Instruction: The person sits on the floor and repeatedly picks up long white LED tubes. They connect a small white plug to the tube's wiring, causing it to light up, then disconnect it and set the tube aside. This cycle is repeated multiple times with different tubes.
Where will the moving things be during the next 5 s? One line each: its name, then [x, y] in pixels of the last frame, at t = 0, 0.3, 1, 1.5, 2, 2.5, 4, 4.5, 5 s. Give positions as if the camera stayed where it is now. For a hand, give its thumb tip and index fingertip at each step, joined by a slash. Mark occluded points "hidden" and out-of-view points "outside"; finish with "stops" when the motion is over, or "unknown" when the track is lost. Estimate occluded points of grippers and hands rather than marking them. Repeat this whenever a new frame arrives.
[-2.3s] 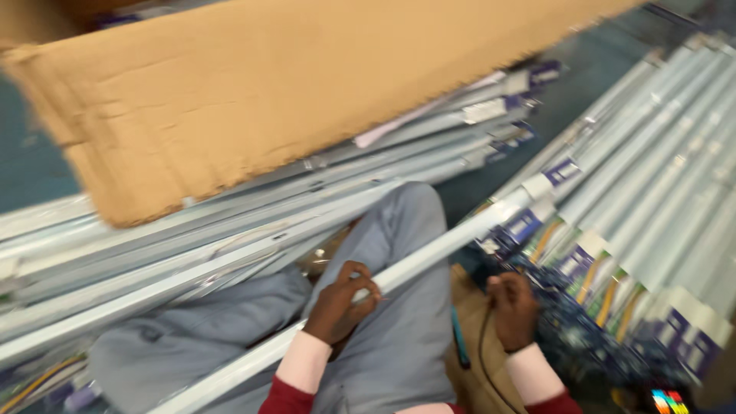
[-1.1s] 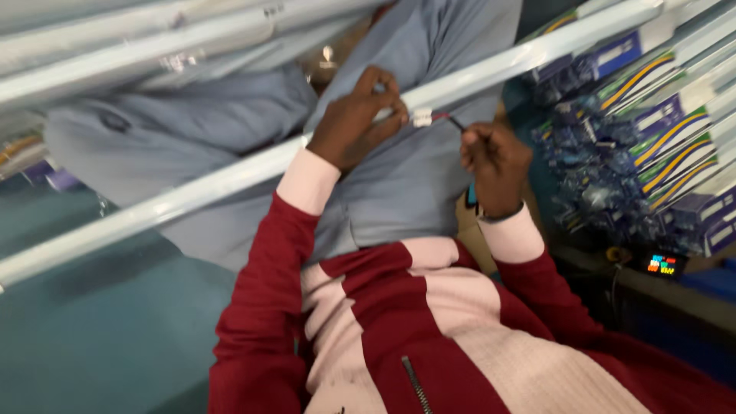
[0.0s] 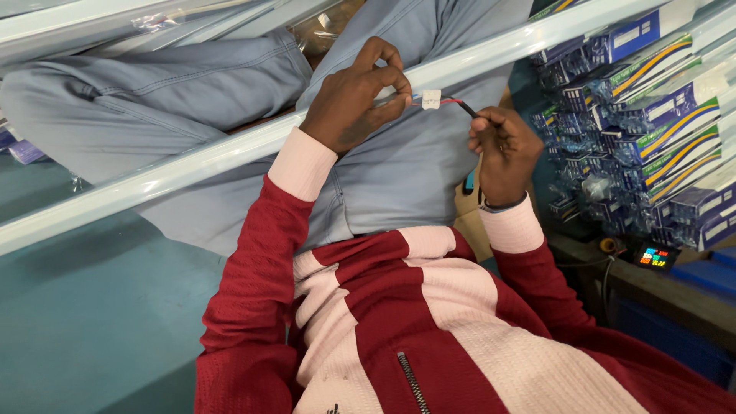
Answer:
long white LED tube: [345, 113] [353, 109] [373, 122] [395, 123] [403, 114] [402, 114] outside outside outside
small white plug on black cable: [431, 100] [429, 103] [412, 113] [378, 134] [376, 123] [529, 118] [519, 146] stops
left hand: [407, 105]/[400, 97] [406, 109]/[399, 100] [399, 119]/[392, 112] [383, 139]/[384, 131] [381, 132]/[382, 126] [386, 143]/[382, 85] [439, 192]/[438, 109] [268, 185]/[256, 155] [288, 185]/[277, 164]
right hand: [475, 119]/[475, 117] [474, 120]/[474, 117] [465, 121]/[467, 120] [460, 141]/[465, 136] [472, 140]/[476, 132] [551, 158]/[565, 153] outside outside [624, 43]/[646, 24]

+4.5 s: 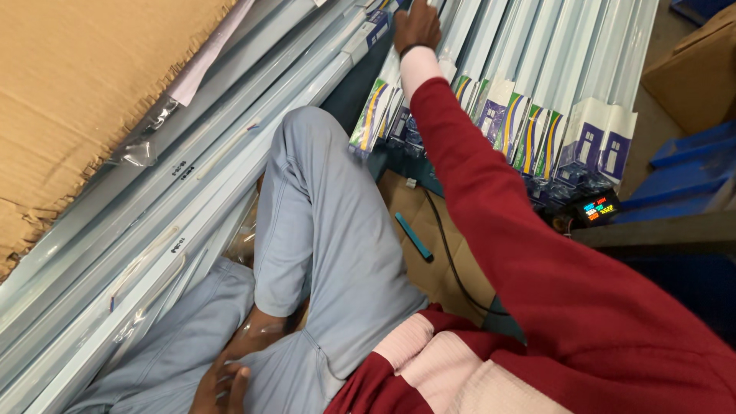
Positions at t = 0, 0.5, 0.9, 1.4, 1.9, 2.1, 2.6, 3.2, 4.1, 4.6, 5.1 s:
long white LED tube: [397, 58] [425, 39] [417, 38] [411, 41] [397, 66] [397, 66] [397, 66] [397, 66] [397, 66] [397, 66] hidden
long white LED tube: [144, 279] [144, 279] [144, 279] [144, 279] [144, 279] [144, 279] [144, 279] [144, 279] [144, 279] [144, 279] [120, 305]
white LED tube with purple end sleeve: hidden hidden hidden hidden [443, 48] [449, 49] [436, 28] [425, 37] [420, 80] [420, 80] hidden
left hand: [246, 372]/[225, 356] [256, 364]/[239, 354] [260, 365]/[242, 349] [257, 365]/[243, 355] [255, 365]/[238, 351] [254, 363]/[237, 354] [252, 361]/[237, 355] [251, 361]/[239, 363] [248, 360]/[236, 360] [241, 361]/[229, 357] [228, 377]/[217, 369]
right hand: [403, 13]/[413, 9] [405, 84]/[408, 64] [401, 75]/[403, 62] [391, 76]/[398, 59] [439, 38]/[464, 22] [433, 55]/[457, 38] [430, 4]/[448, 4] [425, 19]/[430, 21] [436, 36]/[444, 41] unknown

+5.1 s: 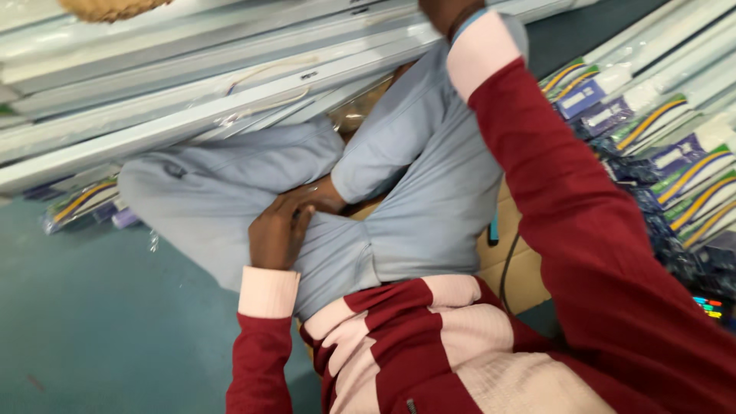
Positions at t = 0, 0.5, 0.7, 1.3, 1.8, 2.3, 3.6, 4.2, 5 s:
long white LED tube: [304, 85] [323, 84] [327, 142] [344, 156] [344, 154] [339, 155] [339, 156] [330, 158] [327, 161]
small white plug on black cable: [543, 171] [543, 171] [543, 171] [543, 171] [543, 171] [543, 171] [535, 154] [405, 144] [403, 147]
left hand: [310, 212]/[306, 199] [341, 170]/[328, 140] [394, 155]/[387, 115] [384, 145]/[386, 133] [389, 146]/[389, 132] [388, 142]/[389, 131] [392, 147]/[392, 139] [381, 148]/[379, 140] [379, 149]/[374, 143]

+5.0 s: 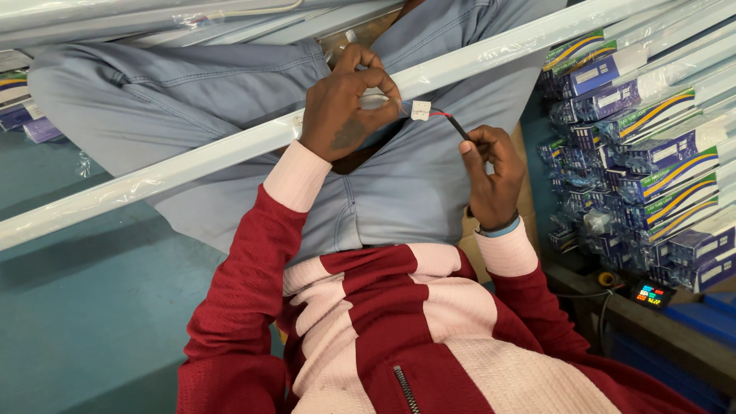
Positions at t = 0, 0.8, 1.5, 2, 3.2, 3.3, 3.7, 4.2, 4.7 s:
long white LED tube: [333, 115] [335, 118] [333, 131] [367, 133] [380, 120] [366, 119] [470, 188] [652, 108] outside
small white plug on black cable: [421, 110] [421, 112] [410, 117] [407, 136] [571, 134] [542, 148] [531, 153] [517, 159] [517, 159]
left hand: [395, 109]/[391, 101] [397, 107]/[395, 102] [394, 115]/[389, 110] [382, 140]/[383, 133] [403, 141]/[402, 84] [387, 146]/[386, 87] [474, 202]/[487, 152] [371, 212]/[363, 169] [479, 196]/[518, 160]
right hand: [463, 143]/[468, 138] [475, 128]/[481, 121] [462, 152]/[464, 145] [459, 176]/[464, 168] [579, 181]/[581, 179] [576, 182]/[580, 179] [529, 184]/[521, 152] outside [663, 94]/[686, 89]

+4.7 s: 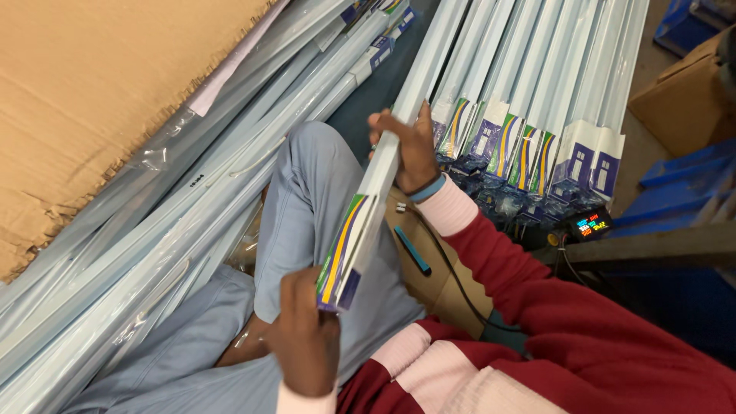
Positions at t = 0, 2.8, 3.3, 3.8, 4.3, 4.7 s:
long white LED tube: hidden [129, 196] [211, 306] [232, 297] stops
left hand: [330, 294]/[320, 260] [213, 359]/[206, 352] [230, 306]/[196, 284] [270, 273]/[243, 248] [264, 258]/[259, 253] [266, 258]/[258, 250]
right hand: [380, 128]/[393, 110] [210, 142]/[202, 130] [262, 196]/[285, 194] [262, 266]/[259, 246] [259, 253]/[261, 246] [282, 245]/[282, 234]

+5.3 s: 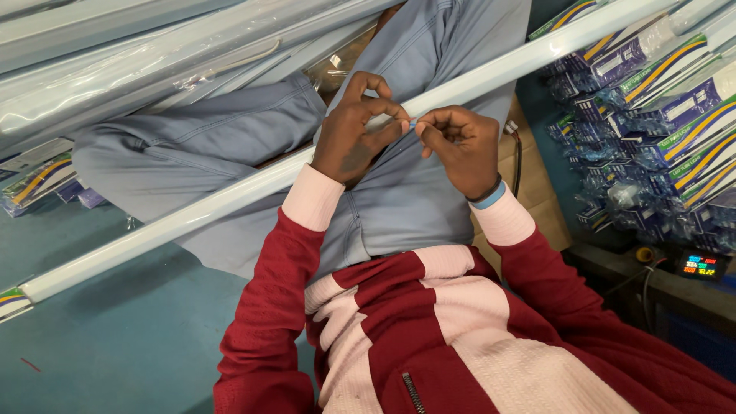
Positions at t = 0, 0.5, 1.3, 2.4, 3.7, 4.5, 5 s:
long white LED tube: [351, 140] [349, 140] [355, 148] [344, 151] [399, 147] [444, 172] [686, 34]
small white plug on black cable: [509, 127] [509, 127] [520, 129] [427, 128] [473, 143] [607, 160] [607, 160]
left hand: [406, 128]/[405, 120] [406, 130]/[404, 119] [411, 133]/[414, 122] [402, 131]/[398, 130] [407, 146]/[405, 143] [448, 192]/[457, 136] [376, 192]/[364, 154]
right hand: [420, 126]/[419, 125] [416, 122]/[416, 118] [517, 163]/[540, 161] [458, 142]/[467, 141] [473, 155]/[480, 150] [503, 181]/[507, 139] outside

